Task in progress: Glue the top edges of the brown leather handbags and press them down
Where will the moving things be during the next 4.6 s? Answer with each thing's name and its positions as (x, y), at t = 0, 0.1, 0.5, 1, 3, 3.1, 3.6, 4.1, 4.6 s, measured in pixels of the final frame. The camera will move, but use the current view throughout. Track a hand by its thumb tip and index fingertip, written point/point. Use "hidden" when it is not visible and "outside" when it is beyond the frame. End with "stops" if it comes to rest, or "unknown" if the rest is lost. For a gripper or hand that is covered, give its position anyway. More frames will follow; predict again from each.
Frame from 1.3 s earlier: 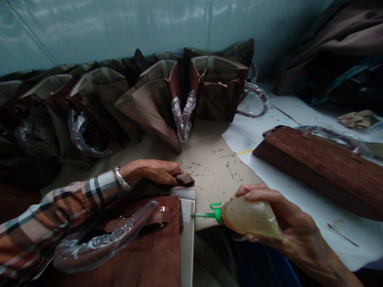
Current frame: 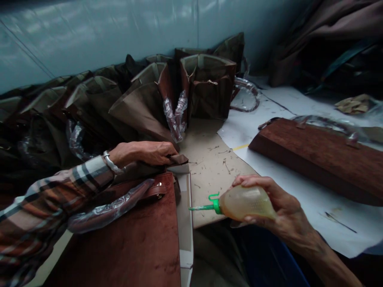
glue squeeze bottle with green nozzle: (243, 204) (240, 199) (233, 197) (235, 216) (234, 201) (234, 199) (234, 203) (227, 195) (232, 205)
brown leather handbag with exposed lining: (126, 231) (128, 225) (131, 222) (129, 223) hidden (138, 202) (131, 214) (138, 222) (135, 231)
right hand: (242, 218)/(243, 186) (238, 211)/(239, 182) (231, 209)/(230, 182) (236, 234)/(228, 199) (233, 212)/(229, 185) (233, 210)/(230, 183) (233, 215)/(229, 186) (225, 205)/(223, 181) (229, 219)/(225, 188)

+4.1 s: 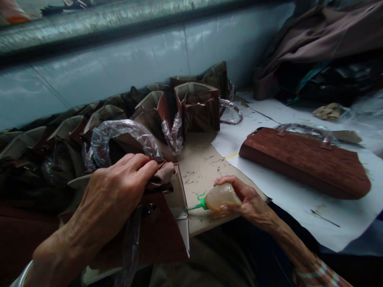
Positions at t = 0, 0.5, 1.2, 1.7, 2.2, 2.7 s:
glue squeeze bottle with green nozzle: (220, 199) (224, 207) (229, 189) (225, 194) (224, 203) (226, 212)
brown leather handbag with exposed lining: (144, 219) (142, 226) (149, 196) (142, 203) (134, 213) (138, 214)
left hand: (149, 172)/(157, 169) (129, 184)/(148, 168) (135, 170)/(153, 157) (132, 184)/(151, 169) (121, 206)/(151, 181) (127, 194)/(148, 184)
right hand: (218, 207)/(217, 187) (221, 218)/(218, 193) (227, 198)/(226, 178) (221, 203)/(221, 183) (221, 214)/(221, 189) (223, 225)/(221, 198)

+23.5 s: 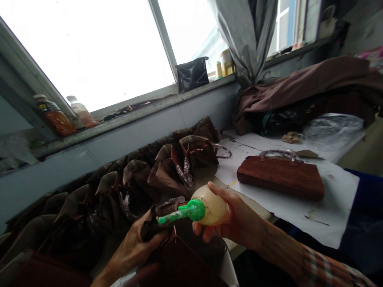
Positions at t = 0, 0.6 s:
glue squeeze bottle with green nozzle: (208, 207) (222, 207)
left hand: (170, 230)/(170, 220) (163, 225)/(170, 217)
right hand: (204, 182)/(191, 207) (216, 182)/(201, 203)

